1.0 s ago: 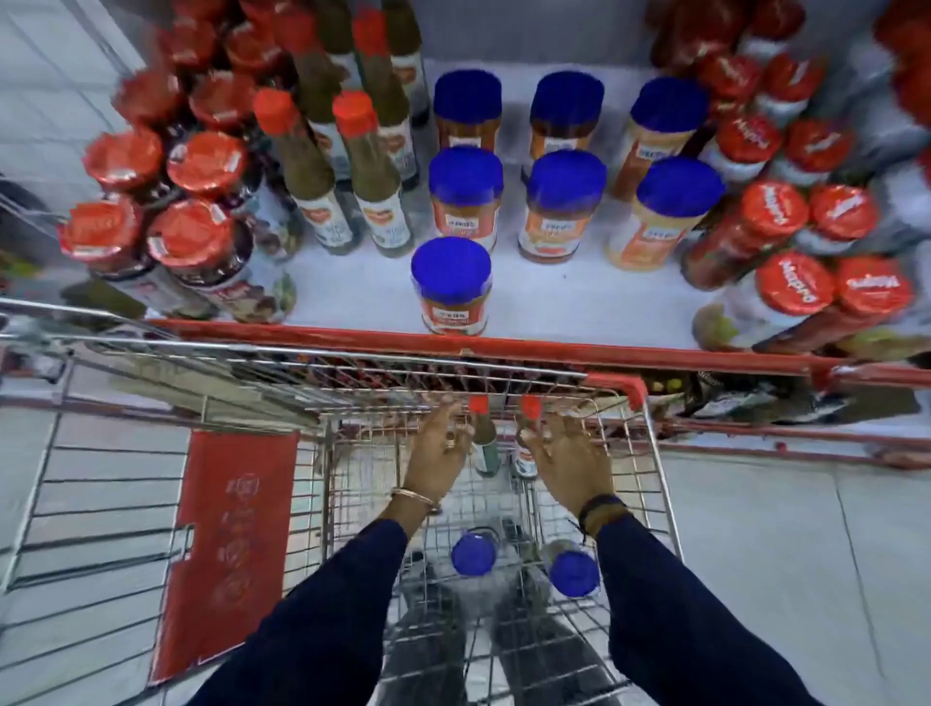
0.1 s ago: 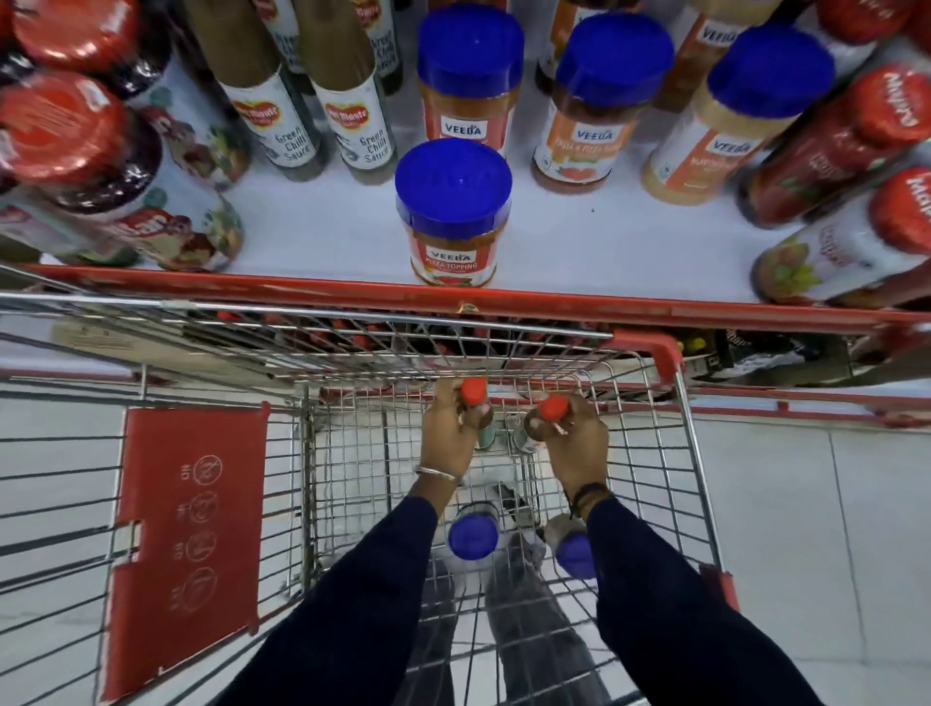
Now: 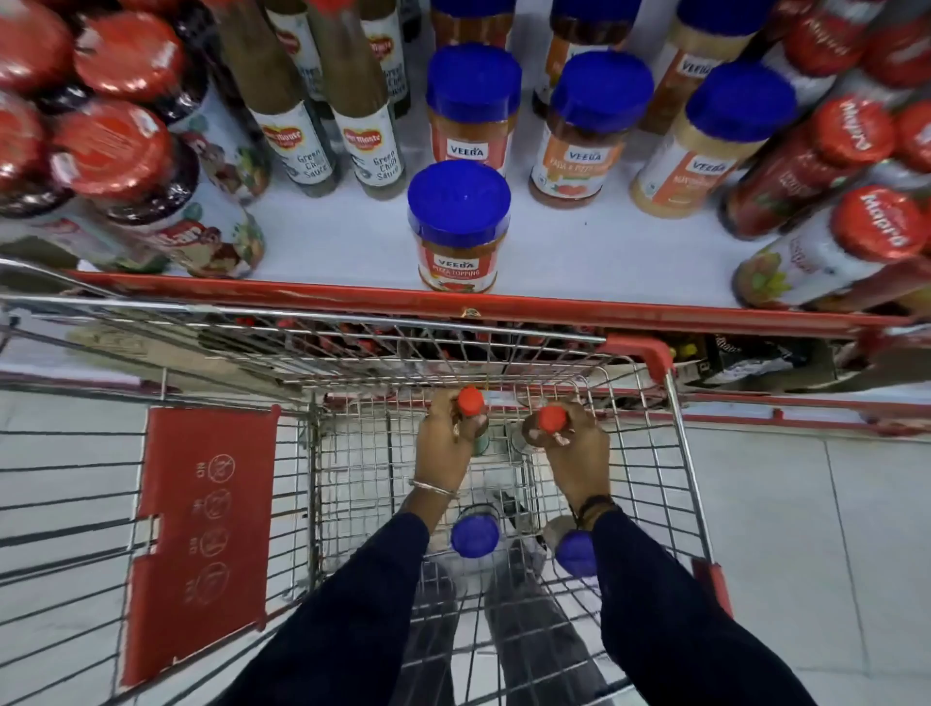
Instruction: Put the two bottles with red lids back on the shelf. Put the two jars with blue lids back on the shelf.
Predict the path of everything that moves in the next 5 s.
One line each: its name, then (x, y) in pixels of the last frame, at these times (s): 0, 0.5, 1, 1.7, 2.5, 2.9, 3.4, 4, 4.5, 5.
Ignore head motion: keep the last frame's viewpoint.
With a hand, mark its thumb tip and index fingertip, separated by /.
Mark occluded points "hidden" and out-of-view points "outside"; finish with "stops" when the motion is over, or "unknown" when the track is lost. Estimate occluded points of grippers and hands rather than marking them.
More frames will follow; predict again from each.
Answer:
green sauce bottle with red lid: (474, 419) (374, 423) (160, 173) (248, 197) stops
green sauce bottle with red lid: (537, 429) (502, 445) (314, 160) (353, 203) (362, 203) stops
jar with blue lid and green label: (476, 531) (476, 531) (476, 531) (476, 531) (476, 531) (489, 530) (501, 505) (605, 257) (614, 238) (629, 231)
jar with blue lid and orange label: (572, 546) (572, 546) (572, 546) (572, 546) (572, 546) (565, 549) (586, 509) (781, 277) (693, 246) (704, 240)
left hand: (485, 413)/(463, 398) (381, 422)/(329, 380) (133, 138)/outside (207, 163)/(158, 53) (493, 545)/(476, 482) (483, 560)/(477, 509) (499, 540)/(499, 476) (619, 320)/(631, 179) (644, 255)/(644, 178) (612, 253)/(626, 166)
right hand: (532, 436)/(542, 410) (485, 441)/(505, 380) (286, 101)/outside (314, 173)/(341, 107) (555, 553)/(567, 493) (592, 567)/(560, 530) (610, 542)/(592, 497) (806, 324)/(839, 202) (733, 265)/(713, 182) (712, 273)/(744, 141)

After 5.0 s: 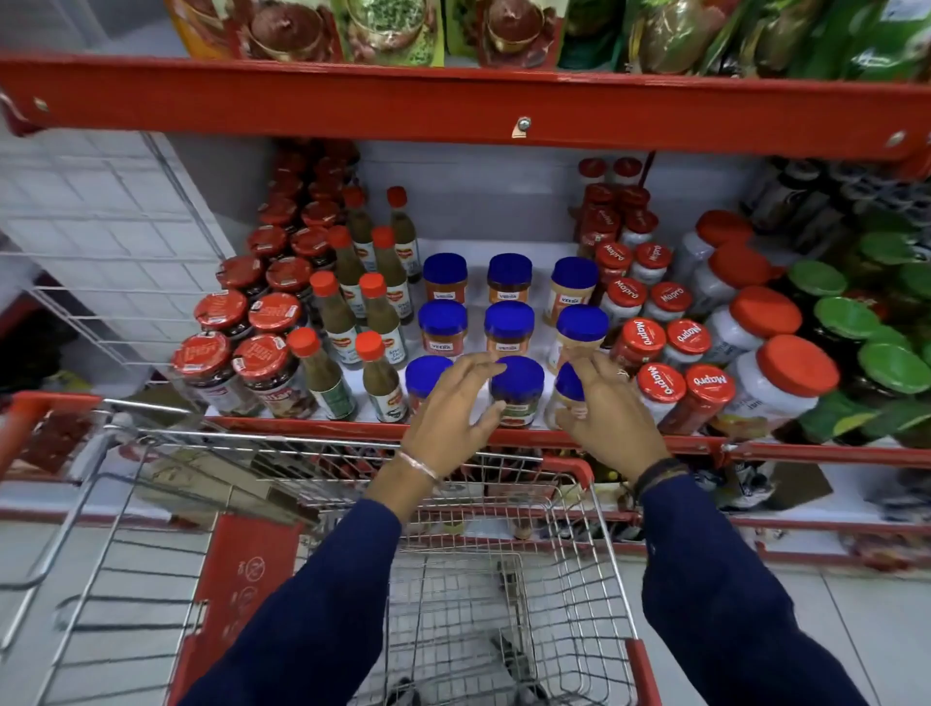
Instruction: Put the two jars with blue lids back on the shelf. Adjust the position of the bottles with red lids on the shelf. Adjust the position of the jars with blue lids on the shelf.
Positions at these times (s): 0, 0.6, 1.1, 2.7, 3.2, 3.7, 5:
left hand: (500, 401)/(503, 362) (313, 367)/(291, 298) (320, 363)/(308, 329) (378, 433)/(375, 404) unknown
right hand: (559, 411)/(562, 349) (363, 366)/(376, 328) (354, 369)/(373, 344) (445, 411)/(458, 395) unknown

